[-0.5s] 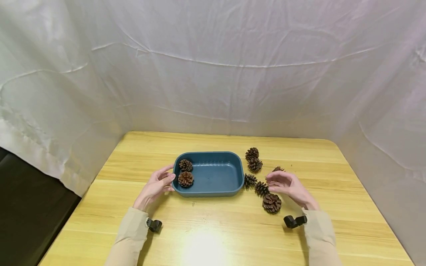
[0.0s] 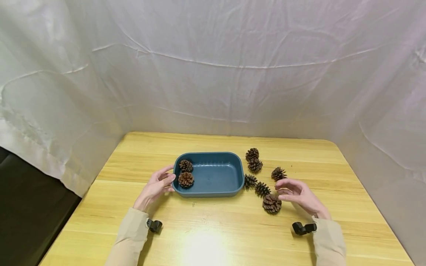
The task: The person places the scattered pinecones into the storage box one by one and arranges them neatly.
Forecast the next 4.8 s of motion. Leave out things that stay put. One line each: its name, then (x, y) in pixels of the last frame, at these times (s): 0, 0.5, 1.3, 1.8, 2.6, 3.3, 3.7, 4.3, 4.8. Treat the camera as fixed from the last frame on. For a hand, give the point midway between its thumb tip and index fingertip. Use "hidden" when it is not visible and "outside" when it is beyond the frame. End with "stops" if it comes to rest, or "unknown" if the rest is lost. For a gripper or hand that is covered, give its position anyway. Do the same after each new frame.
large brown pinecone: (272, 204) (272, 204) (272, 204) (273, 203) (277, 198) (275, 189) (274, 182) (263, 174) (252, 168)
right hand: (279, 192) (278, 197) (274, 202) (276, 202) (280, 196) (277, 187) (276, 180) (265, 172) (251, 165)

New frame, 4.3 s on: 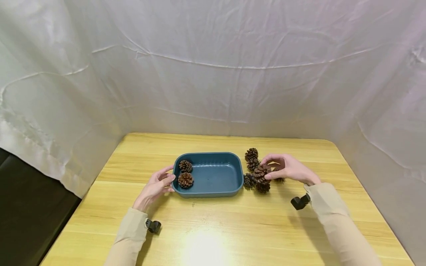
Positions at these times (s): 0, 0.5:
large brown pinecone: (262, 174) (251, 167)
right hand: (264, 171) (251, 165)

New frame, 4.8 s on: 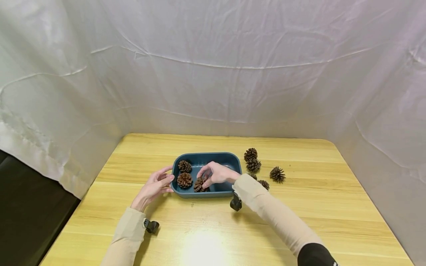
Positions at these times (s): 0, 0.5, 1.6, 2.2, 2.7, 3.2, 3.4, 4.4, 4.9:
right hand: (201, 183) (200, 184) (200, 185) (199, 185) (199, 184) (199, 183) (198, 182) (203, 173) (212, 167)

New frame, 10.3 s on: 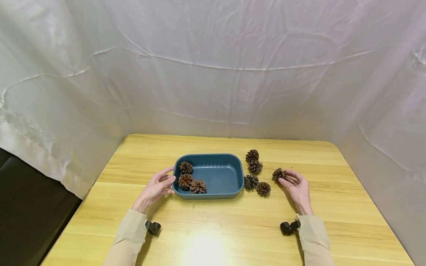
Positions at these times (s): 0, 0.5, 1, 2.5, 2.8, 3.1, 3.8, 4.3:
dark brown pinecone: (280, 175) (281, 174) (282, 172) (279, 165) (278, 162) (276, 160) (269, 154) (264, 150)
right hand: (283, 174) (284, 171) (285, 170) (283, 162) (283, 159) (281, 156) (273, 150) (267, 147)

